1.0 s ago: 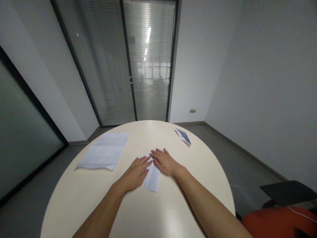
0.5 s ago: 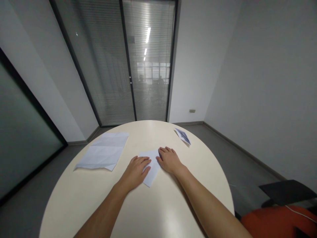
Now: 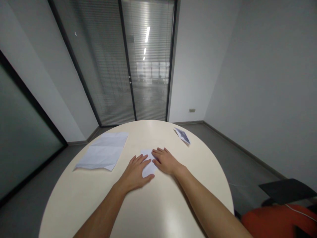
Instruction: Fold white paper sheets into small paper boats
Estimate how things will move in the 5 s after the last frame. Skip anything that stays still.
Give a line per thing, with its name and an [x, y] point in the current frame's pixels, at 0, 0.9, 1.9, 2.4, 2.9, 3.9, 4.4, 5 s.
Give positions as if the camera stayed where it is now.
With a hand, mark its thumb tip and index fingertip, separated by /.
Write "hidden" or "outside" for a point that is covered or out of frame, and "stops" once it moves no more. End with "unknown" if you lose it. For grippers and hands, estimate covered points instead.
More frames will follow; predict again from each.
folded white paper: [149, 164] [149, 162] [148, 160] [149, 160] [149, 160] [150, 160] [151, 159] [150, 157]
left hand: [152, 176]/[151, 161] [147, 170]/[150, 162] [143, 161]/[145, 160] [141, 160]/[143, 161] [141, 160]/[143, 160] [139, 162]/[146, 157] [145, 167]/[152, 161] [151, 171]/[153, 161]
right hand: [154, 160]/[152, 154] [153, 160]/[152, 154] [155, 159]/[153, 159] [160, 153]/[157, 154] [159, 152]/[157, 153] [163, 153]/[157, 148] [162, 151]/[158, 146] [166, 150]/[160, 146]

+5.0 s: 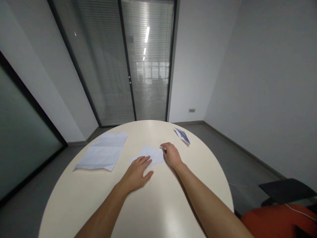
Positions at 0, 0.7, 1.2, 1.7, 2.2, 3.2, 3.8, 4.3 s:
left hand: [151, 171]/[153, 161] [151, 168]/[152, 160] [149, 165]/[150, 160] [151, 164]/[150, 158] [152, 165]/[150, 159] [150, 165]/[149, 159] [150, 166]/[148, 157] [144, 167]/[146, 156]
right hand: [166, 151]/[161, 146] [155, 157]/[150, 156] [154, 159]/[151, 158] [155, 160]/[152, 158] [155, 159]/[152, 158] [155, 159]/[152, 158] [158, 157]/[157, 158] [147, 166]/[148, 155]

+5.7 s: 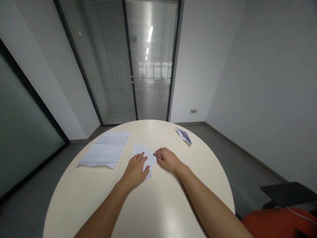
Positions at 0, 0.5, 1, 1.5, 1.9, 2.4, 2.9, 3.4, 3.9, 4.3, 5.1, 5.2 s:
folded white paper: [147, 159] [147, 158] [149, 154] [151, 154] [151, 154] [151, 155] [151, 154] [151, 159] [152, 160] [150, 163] [154, 168] [155, 167]
left hand: [147, 166]/[147, 158] [148, 167]/[149, 159] [147, 164]/[151, 163] [146, 160]/[150, 161] [145, 159]/[147, 159] [141, 156]/[142, 152] [139, 155]/[140, 151] [139, 157]/[141, 153] [146, 164]/[150, 159] [148, 165]/[154, 161] [150, 172]/[155, 168] [150, 173]/[155, 168]
right hand: [159, 158]/[153, 156] [157, 159]/[153, 159] [156, 160]/[154, 159] [158, 158]/[158, 159] [158, 155]/[158, 157] [160, 152]/[159, 148] [162, 149]/[161, 144] [164, 152]/[160, 147] [164, 154]/[157, 151] [150, 160]/[146, 154] [154, 159]/[149, 154] [154, 158]/[150, 152]

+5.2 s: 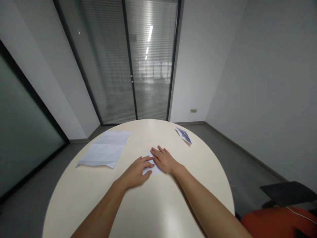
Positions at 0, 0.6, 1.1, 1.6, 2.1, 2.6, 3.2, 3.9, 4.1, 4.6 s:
folded white paper: [154, 167] [151, 161] [150, 158] stops
left hand: [150, 172]/[154, 167] [149, 168]/[151, 161] [147, 164]/[149, 157] [141, 161]/[143, 154] [135, 159]/[136, 154] [134, 159]/[133, 156] [134, 160]/[134, 158] [135, 160]/[137, 161] [135, 160]/[137, 161] [138, 161]/[139, 163]
right hand: [153, 158]/[150, 151] [153, 159]/[150, 151] [155, 158]/[152, 151] [157, 156]/[155, 154] [166, 151]/[165, 151] [166, 151]/[163, 146] [166, 151]/[163, 149] stops

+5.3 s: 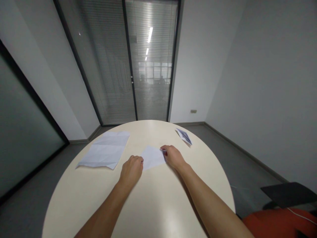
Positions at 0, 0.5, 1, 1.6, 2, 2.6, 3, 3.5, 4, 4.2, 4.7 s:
left hand: [141, 163]/[143, 164] [148, 166]/[144, 164] [150, 167]/[146, 161] [147, 165]/[145, 160] [145, 164]/[145, 159] [146, 163]/[144, 159] [140, 161]/[141, 156] [138, 160]/[140, 155] [137, 160]/[141, 153] [138, 161]/[144, 157] [145, 164]/[150, 157]
right hand: [166, 153]/[161, 149] [167, 155]/[163, 155] [162, 158]/[163, 159] [160, 161]/[162, 158] [162, 161]/[161, 157] [162, 159]/[162, 159] [162, 156]/[161, 151] [165, 151]/[163, 147] [165, 151]/[164, 144] [165, 153]/[161, 147] [153, 161]/[149, 156]

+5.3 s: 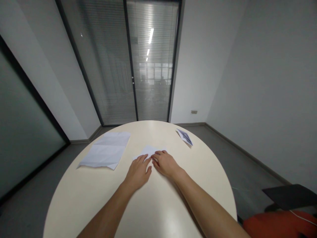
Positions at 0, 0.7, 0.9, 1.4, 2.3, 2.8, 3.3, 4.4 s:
folded white paper: [150, 153] [149, 153] [149, 152] [149, 152] [150, 152] [150, 153] [148, 154] [149, 162]
right hand: [153, 161]/[152, 159] [153, 160]/[151, 156] [154, 160]/[153, 157] [153, 159]/[152, 156] [154, 157]/[152, 156] [157, 156]/[158, 156] [158, 157]/[159, 159] [160, 160]/[154, 155]

